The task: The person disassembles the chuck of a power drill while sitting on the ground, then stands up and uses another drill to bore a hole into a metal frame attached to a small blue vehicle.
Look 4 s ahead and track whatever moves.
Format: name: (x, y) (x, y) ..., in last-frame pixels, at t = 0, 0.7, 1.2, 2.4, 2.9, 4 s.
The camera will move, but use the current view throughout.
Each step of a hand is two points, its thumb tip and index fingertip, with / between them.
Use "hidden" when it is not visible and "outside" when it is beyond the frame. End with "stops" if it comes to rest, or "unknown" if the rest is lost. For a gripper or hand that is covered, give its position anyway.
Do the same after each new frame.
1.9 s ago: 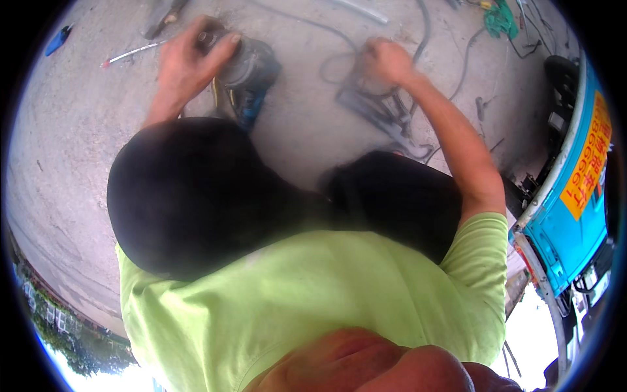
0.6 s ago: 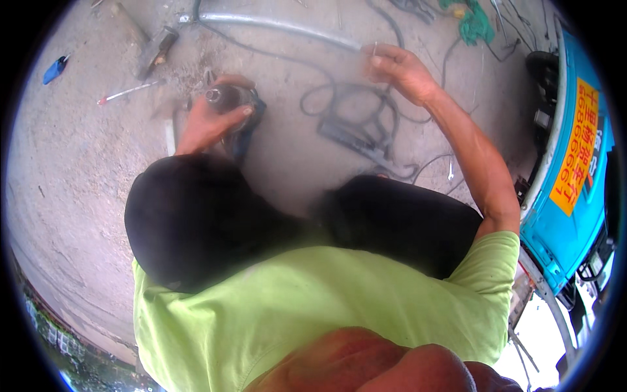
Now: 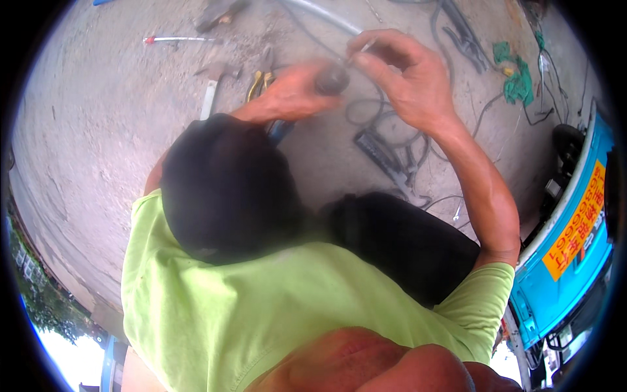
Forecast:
blue and silver corded power drill: (306, 100) (309, 101) hidden hidden hidden outside
small metal screw: (365, 47) (368, 69) hidden hidden hidden hidden
left hand: (340, 99)/(337, 71) (343, 101)/(341, 72) (345, 92)/(351, 64) unknown
right hand: (360, 61)/(356, 46) (364, 80)/(357, 64) (351, 66)/(350, 45) unknown

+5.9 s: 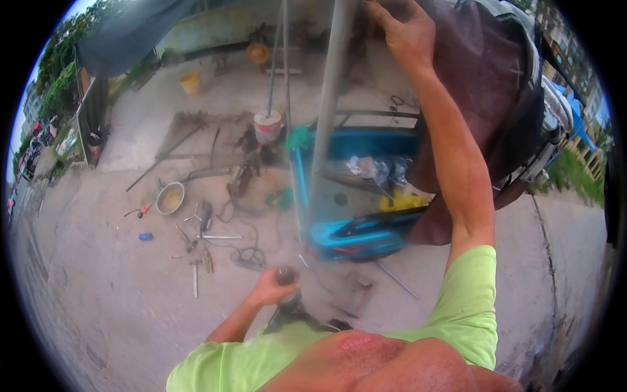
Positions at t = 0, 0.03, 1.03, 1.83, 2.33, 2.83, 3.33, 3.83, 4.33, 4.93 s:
blue and silver corded power drill: (289, 302) (288, 302) (292, 295) (394, 315) (392, 318) (373, 312) (379, 299) (400, 253) (413, 188) (408, 134)
small metal screw: hidden hidden (366, 24) hidden hidden (389, 248) (370, 226) hidden hidden hidden
left hand: (297, 287)/(296, 277) (296, 286)/(295, 276) (298, 279)/(298, 271) (409, 292)/(402, 280) (409, 293)/(401, 280) (392, 283)/(375, 266) (395, 267)/(383, 251) (419, 220)/(408, 204) (426, 145)/(420, 133) (440, 130)/(430, 98)
right hand: (372, 3)/(378, 2) (372, 3)/(378, 2) (373, 34)/(383, 31) (421, 245)/(399, 243) (409, 269)/(397, 265) (390, 267)/(387, 259) (395, 258)/(391, 239) (417, 275)/(381, 260) (420, 234)/(386, 208) (428, 174)/(403, 162)

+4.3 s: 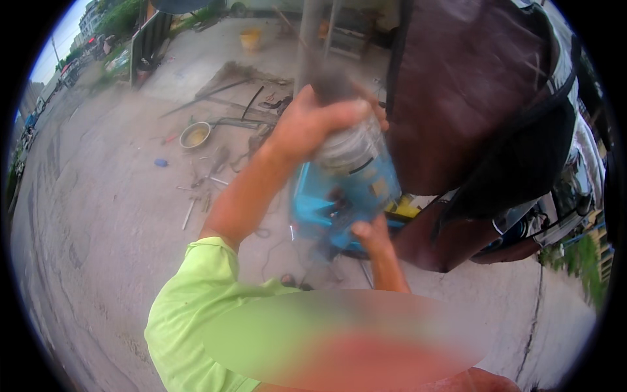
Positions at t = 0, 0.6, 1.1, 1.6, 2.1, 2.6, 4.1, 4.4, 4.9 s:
blue and silver corded power drill: (356, 165) (387, 115) (408, 142) (388, 189) (387, 186) (415, 179) (402, 176) (399, 175) (362, 183)
small metal screw: hidden hidden hidden hidden hidden hidden hidden (339, 171) (274, 181)
left hand: (360, 108)/(373, 102) (363, 84)/(350, 46) (293, 173)/(289, 165) (300, 273)/(300, 276) (299, 278)/(299, 281) (271, 246)/(269, 245) (320, 199)/(330, 183) (323, 184)/(338, 168) (273, 196)/(271, 183)
right hand: (355, 224)/(340, 186) (398, 166)/(376, 146) (419, 179)/(404, 166) (401, 211)/(394, 204) (406, 200)/(398, 201) (430, 196)/(425, 199) (438, 197)/(421, 200) (445, 196)/(425, 203) (410, 199)/(374, 202)

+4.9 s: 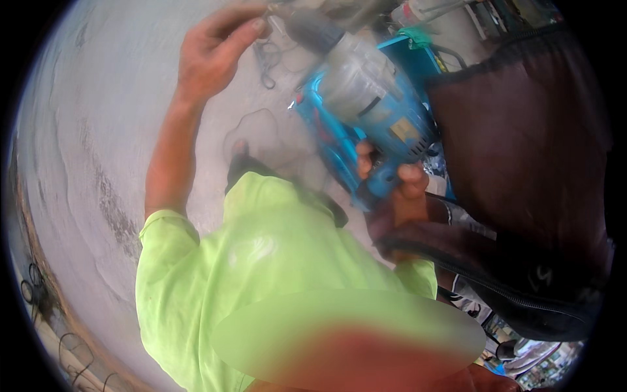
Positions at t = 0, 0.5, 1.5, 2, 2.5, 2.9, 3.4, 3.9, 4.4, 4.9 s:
blue and silver corded power drill: (374, 98) (356, 83) (585, 204) (558, 313) (547, 205) (520, 52) (538, 110) (543, 129) (558, 142) (550, 148)
small metal screw: (268, 11) outside hidden hidden hidden hidden hidden hidden hidden hidden
left hand: (250, 26)/(263, 12) (222, 10)/outside unknown
right hand: (408, 169)/(369, 131) (384, 163)/(359, 109) (532, 242)/(553, 205) (515, 316)/(540, 301) (501, 254)/(511, 195) (529, 136)/(494, 67) (529, 181)/(508, 138) (527, 202)/(518, 152) (535, 214)/(534, 158) (528, 218)/(519, 172)

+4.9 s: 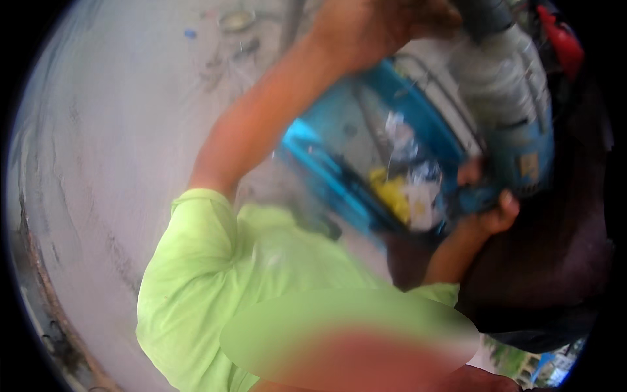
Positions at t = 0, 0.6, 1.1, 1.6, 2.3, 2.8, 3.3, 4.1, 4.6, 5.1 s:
blue and silver corded power drill: (507, 108) (429, 170) (396, 155) (391, 161) (434, 166) (438, 190) (399, 162) (417, 196) (448, 164) (431, 179)
short gray metal tube: hidden hidden hidden (317, 214) (317, 214) (321, 213) (318, 234) (310, 105) outside outside
left hand: outside (269, 193)/(271, 194) (261, 232)/(262, 231) (279, 242)/(280, 242) (348, 235)/(349, 234) (344, 221)/(343, 219) (322, 250)/(321, 249) (259, 157)/(277, 146) (346, 52)/(362, 59) (367, 74)/(374, 79)
right hand: (507, 199)/(481, 151) (437, 207)/(424, 188) (405, 184)/(394, 174) (403, 178)/(396, 172) (426, 170)/(436, 158) (432, 174)/(431, 164) (415, 178)/(401, 169) (439, 248)/(415, 210) (461, 234)/(443, 187) (432, 247)/(420, 200)

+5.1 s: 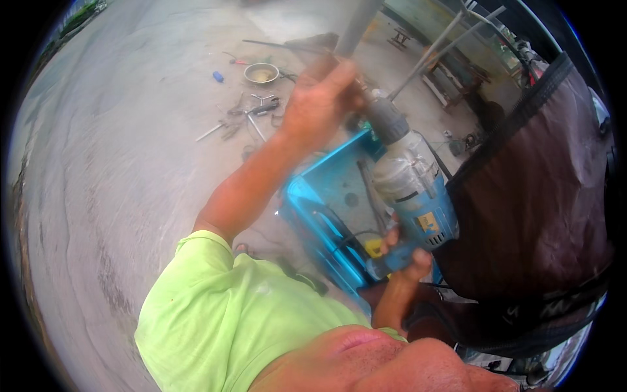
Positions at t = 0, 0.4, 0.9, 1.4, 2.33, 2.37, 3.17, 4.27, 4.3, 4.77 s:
blue and silver corded power drill: (413, 184) (425, 184) (478, 167) (516, 135) (519, 118) stops
left hand: (346, 65)/(352, 71) (365, 67)/(368, 71) (422, 27)/(427, 28) outside/(459, 3) outside outside outside outside outside (503, 54)/(513, 59)
right hand: (419, 253)/(404, 210) (415, 248)/(412, 210) (455, 236)/(460, 205) (496, 228)/(506, 180) (509, 197)/(512, 157) (509, 197)/(511, 157) (500, 188)/(507, 154) (503, 180)/(505, 152) stops

